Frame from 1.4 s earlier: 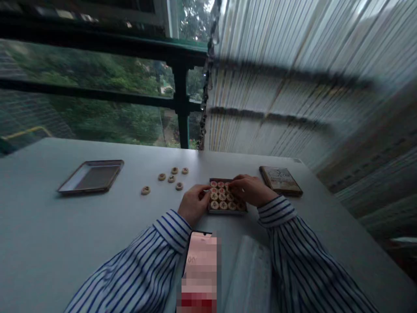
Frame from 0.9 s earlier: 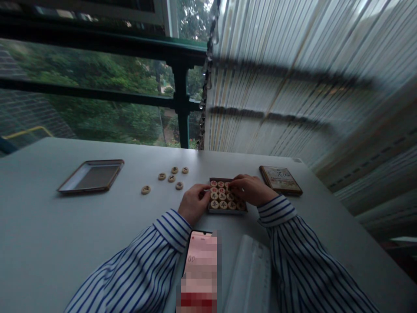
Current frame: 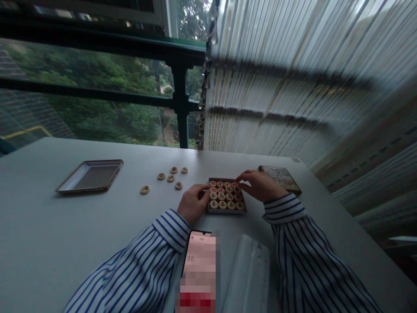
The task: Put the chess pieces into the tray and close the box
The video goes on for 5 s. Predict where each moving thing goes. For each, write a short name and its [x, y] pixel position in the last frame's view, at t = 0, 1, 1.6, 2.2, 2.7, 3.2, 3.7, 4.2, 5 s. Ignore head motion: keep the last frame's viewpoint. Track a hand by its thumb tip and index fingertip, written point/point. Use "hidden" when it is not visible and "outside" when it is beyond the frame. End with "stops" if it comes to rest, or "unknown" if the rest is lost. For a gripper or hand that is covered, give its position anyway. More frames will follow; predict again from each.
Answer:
round wooden chess piece: [145, 190] [145, 190] [145, 190] [145, 190] [145, 190] [145, 190] [145, 190] [146, 189] [152, 184]
left hand: [210, 192]/[211, 188] [211, 192]/[212, 188] [210, 192]/[211, 188] [209, 191]/[211, 187] [206, 191]/[208, 186] [161, 180]/[162, 175] [153, 191]/[148, 181] [152, 191]/[151, 187] [158, 187]/[157, 181]
right hand: [239, 184]/[236, 182] [240, 189]/[236, 188] [240, 179]/[238, 179] [236, 182]/[233, 182] [233, 180]/[229, 179] [217, 177]/[212, 173] [178, 191]/[174, 191] [177, 196]/[173, 194] [179, 193]/[175, 191]

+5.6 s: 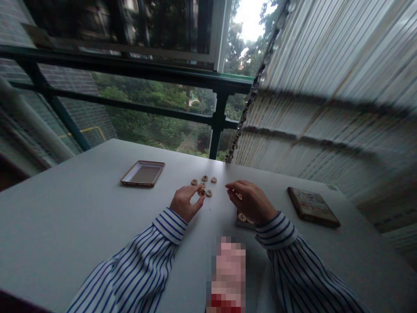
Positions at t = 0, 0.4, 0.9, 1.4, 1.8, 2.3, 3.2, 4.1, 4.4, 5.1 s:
round wooden chess piece: [201, 191] [209, 194] [224, 192] [243, 184] [247, 187] stops
left hand: [203, 196]/[203, 187] [209, 199]/[209, 191] [222, 196]/[222, 187] [239, 189]/[240, 180] [243, 192]/[244, 181] [247, 193]/[244, 181] [247, 187]/[243, 184] [247, 188]/[242, 184] [247, 189]/[243, 186] [246, 186]/[243, 185]
right hand: [231, 192]/[225, 189] [245, 189]/[240, 186] [250, 193]/[244, 188] [253, 189]/[249, 185] [250, 189]/[246, 187] [249, 189]/[246, 187] [248, 189]/[244, 185] [249, 190]/[244, 185] [249, 190]/[244, 189] [244, 193]/[242, 187]

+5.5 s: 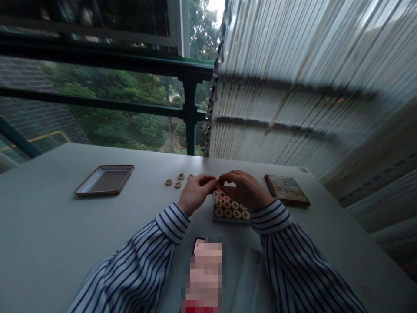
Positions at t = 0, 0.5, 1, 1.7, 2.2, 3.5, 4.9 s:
round wooden chess piece: [220, 182] [228, 187] hidden hidden hidden hidden hidden
left hand: [218, 180]/[218, 180] [215, 192]/[214, 187] [215, 196]/[215, 191] stops
right hand: [220, 187]/[219, 182] [226, 191]/[226, 188] [227, 197]/[227, 193] [227, 198]/[225, 195] [228, 197]/[224, 195] [229, 198]/[225, 196] [232, 193]/[228, 190]

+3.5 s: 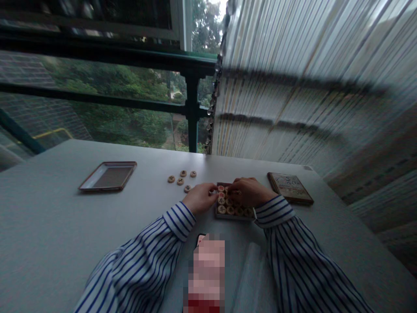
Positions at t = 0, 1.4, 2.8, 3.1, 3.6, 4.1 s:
round wooden chess piece: [188, 188] [188, 188] [188, 188] [188, 187] [188, 185] [193, 177]
left hand: [219, 194]/[220, 191] [219, 193]/[220, 189] [189, 190]/[189, 184] [189, 192]/[190, 185] [189, 191]/[190, 188] [195, 181]/[198, 177]
right hand: [232, 196]/[228, 193] [234, 190]/[230, 188] [222, 188]/[220, 187] stops

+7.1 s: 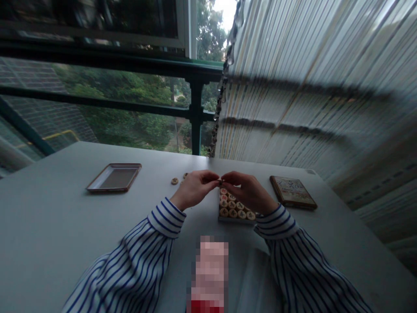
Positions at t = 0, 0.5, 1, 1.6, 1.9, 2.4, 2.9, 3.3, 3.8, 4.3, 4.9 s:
left hand: [220, 183]/[222, 180] [221, 183]/[222, 181] [222, 183]/[222, 180] [221, 180]/[221, 177] [220, 180]/[221, 180] [221, 181]/[221, 180] [218, 185]/[218, 181] [217, 190]/[219, 184] [216, 194]/[219, 185] unknown
right hand: [224, 185]/[220, 182] [224, 185]/[220, 183] [225, 184]/[220, 180] [225, 187]/[219, 181] [224, 187]/[219, 182] [223, 188]/[220, 182] [225, 189]/[223, 184] [225, 194]/[223, 189] [224, 196]/[223, 193] stops

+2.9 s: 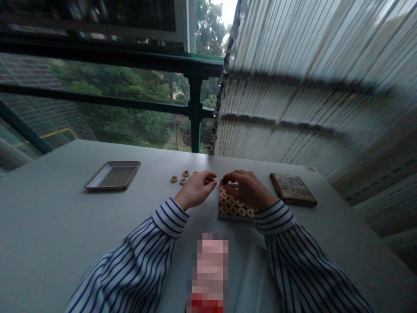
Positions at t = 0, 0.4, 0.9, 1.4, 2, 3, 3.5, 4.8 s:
left hand: [218, 182]/[218, 178] [217, 188]/[219, 182] [216, 191]/[219, 183] unknown
right hand: [225, 187]/[223, 182] [226, 191]/[223, 187] [224, 194]/[223, 190] [224, 194]/[223, 192] [226, 194]/[223, 193] [227, 191]/[226, 190] [231, 183]/[229, 183] [203, 179]/[201, 177]

